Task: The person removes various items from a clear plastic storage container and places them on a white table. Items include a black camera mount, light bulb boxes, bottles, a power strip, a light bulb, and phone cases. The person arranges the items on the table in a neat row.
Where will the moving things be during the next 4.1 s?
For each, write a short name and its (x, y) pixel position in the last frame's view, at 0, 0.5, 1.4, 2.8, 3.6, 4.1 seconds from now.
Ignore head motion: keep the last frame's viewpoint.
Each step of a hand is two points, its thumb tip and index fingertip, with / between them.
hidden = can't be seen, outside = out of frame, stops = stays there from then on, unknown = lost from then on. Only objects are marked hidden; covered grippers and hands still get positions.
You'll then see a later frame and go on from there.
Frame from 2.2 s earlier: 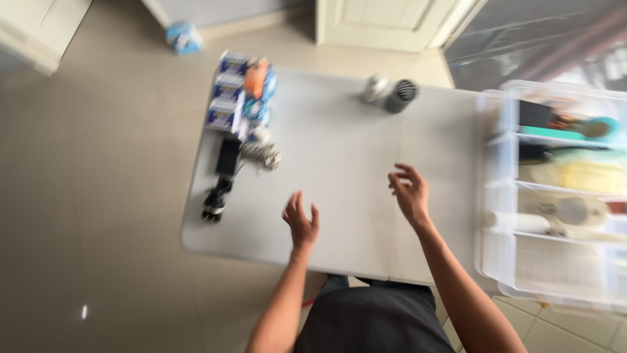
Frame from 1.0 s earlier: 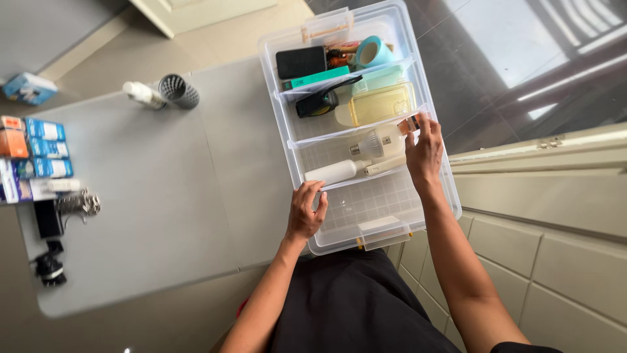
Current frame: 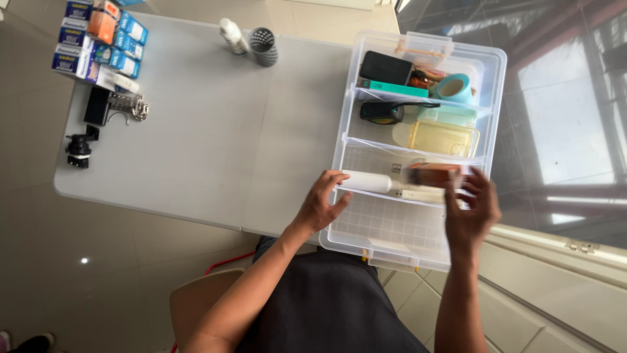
small orange light bulb box: (434, 176) (291, 184) (139, 177) (142, 61) (94, 37) (94, 37)
larger orange light bulb box: (103, 22) (103, 22) (103, 22) (103, 22) (83, 27) (91, 27)
left hand: (352, 195)/(348, 176) (270, 205)/(264, 177) (117, 200)/(113, 184) (119, 177)/(114, 170) stops
right hand: (448, 181)/(470, 166) (299, 180)/(304, 169) (108, 182)/(139, 160) (130, 56)/(146, 55) (85, 50)/(81, 1) (97, 52)/(84, 3)

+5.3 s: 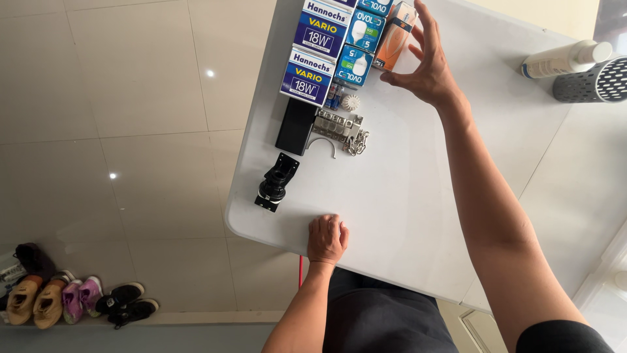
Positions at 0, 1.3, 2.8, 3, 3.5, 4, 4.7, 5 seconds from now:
left hand: (342, 223)/(337, 216) (341, 222)/(337, 216) (342, 222)/(338, 215) (341, 222)/(337, 215) (338, 221)/(335, 219) (361, 219)/(355, 214) outside outside
right hand: (381, 83)/(417, 7) (385, 77)/(417, 17) (400, 40)/(421, 18) (404, 44)/(425, 25) (429, 183)/(441, 164) (528, 282)/(538, 260) outside outside

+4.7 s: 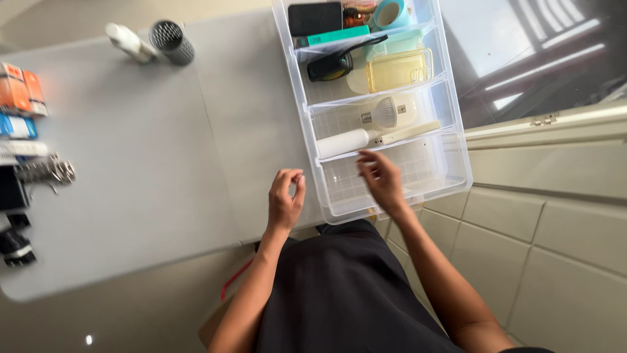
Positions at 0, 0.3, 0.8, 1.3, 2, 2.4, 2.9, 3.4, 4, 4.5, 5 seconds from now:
white spray bottle: (346, 142) (346, 142) (346, 142) (347, 141) (359, 127) (361, 122) (341, 144) (296, 164) (185, 213) (150, 154) (117, 95)
left hand: (301, 178)/(300, 173) (354, 155)/(351, 144) (393, 138)/(379, 143) (388, 139)/(385, 143) (355, 136)/(358, 116) (370, 133)/(358, 117) (344, 154)/(339, 144) (299, 179)/(291, 160) (189, 229)/(170, 204) (151, 216)/(142, 204) (146, 214)/(139, 204)
right hand: (360, 166)/(360, 151) (419, 131)/(430, 114) (419, 126)/(439, 108) (416, 128)/(436, 112) (419, 125)/(433, 112) (411, 134)/(416, 114) (343, 177)/(346, 154) (298, 192)/(300, 168) (187, 228)/(195, 207) (157, 166)/(164, 149) (129, 110)/(139, 90)

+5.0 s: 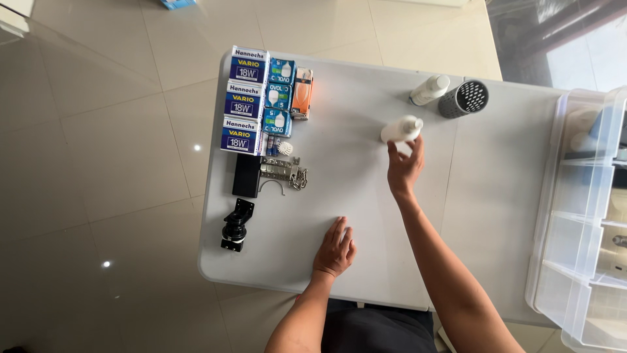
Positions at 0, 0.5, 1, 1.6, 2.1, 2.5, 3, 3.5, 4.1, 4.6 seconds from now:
white spray bottle: (401, 130) (400, 113) (402, 84) (400, 77) stops
left hand: (351, 240)/(349, 228) (351, 240)/(349, 227) (351, 238)/(349, 225) (350, 238)/(348, 226) (349, 237)/(347, 224) (351, 238)/(348, 227) (346, 237)/(344, 227) (444, 272)/(446, 263) outside outside
right hand: (388, 141)/(411, 127) (382, 121)/(405, 116) (384, 97)/(408, 92) (384, 91)/(402, 86) (386, 92)/(405, 82) (384, 151)/(399, 141) (462, 271)/(470, 261) (564, 313)/(571, 301) outside outside

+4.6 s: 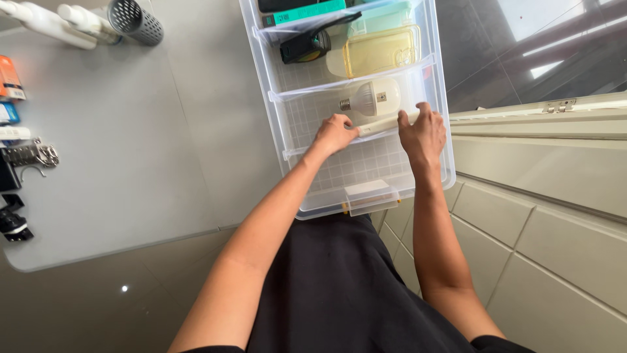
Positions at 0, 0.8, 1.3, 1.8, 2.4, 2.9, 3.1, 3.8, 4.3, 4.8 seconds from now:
white power bank: (380, 125) (358, 128) (365, 121) (329, 116) (210, 198) (131, 242) (114, 249) (115, 235) (170, 220) (202, 213)
left hand: (361, 130)/(350, 124) (329, 123)/(330, 127) (338, 130)/(337, 121) (290, 119)/(285, 107) (126, 186)/(139, 185) (46, 251)/(64, 248) (23, 263)/(43, 259) (34, 263)/(55, 241) (109, 238)/(132, 218) (149, 225)/(168, 209)
right hand: (401, 114)/(419, 106) (381, 123)/(390, 112) (380, 127)/(390, 113) (363, 120)/(367, 99) (183, 230)/(185, 182) (88, 295)/(88, 239) (71, 300)/(64, 247) (55, 281)/(67, 227) (109, 253)/(138, 209) (145, 238)/(175, 202)

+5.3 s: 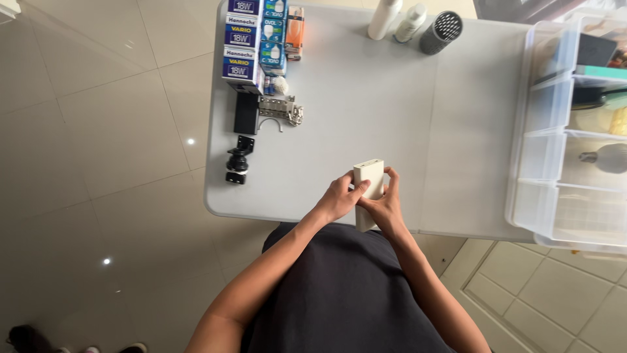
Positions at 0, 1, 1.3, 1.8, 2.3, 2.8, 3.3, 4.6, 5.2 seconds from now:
white power bank: (368, 191) (324, 182) (323, 179) (303, 165) (301, 165) (248, 124) (249, 111) (247, 89) (254, 103)
black swivel mount: (238, 161) (238, 161) (240, 143) (243, 172) stops
black power bank: (246, 114) (246, 114) (246, 114) (246, 114) (242, 107) (206, 125) (224, 118) (241, 104) (240, 100)
left hand: (368, 181)/(363, 176) (294, 140)/(286, 143) (248, 150)/(238, 138) (253, 154)/(240, 142) (251, 125)/(227, 101) (222, 138)/(191, 122) (238, 130)/(212, 112) (244, 124)/(230, 100) (251, 118)/(230, 94)
right hand: (353, 193)/(383, 169) (312, 181)/(331, 173) (316, 176)/(328, 172) (297, 162)/(310, 156) (296, 165)/(308, 155) (243, 126)/(259, 115) (246, 121)/(256, 113) stops

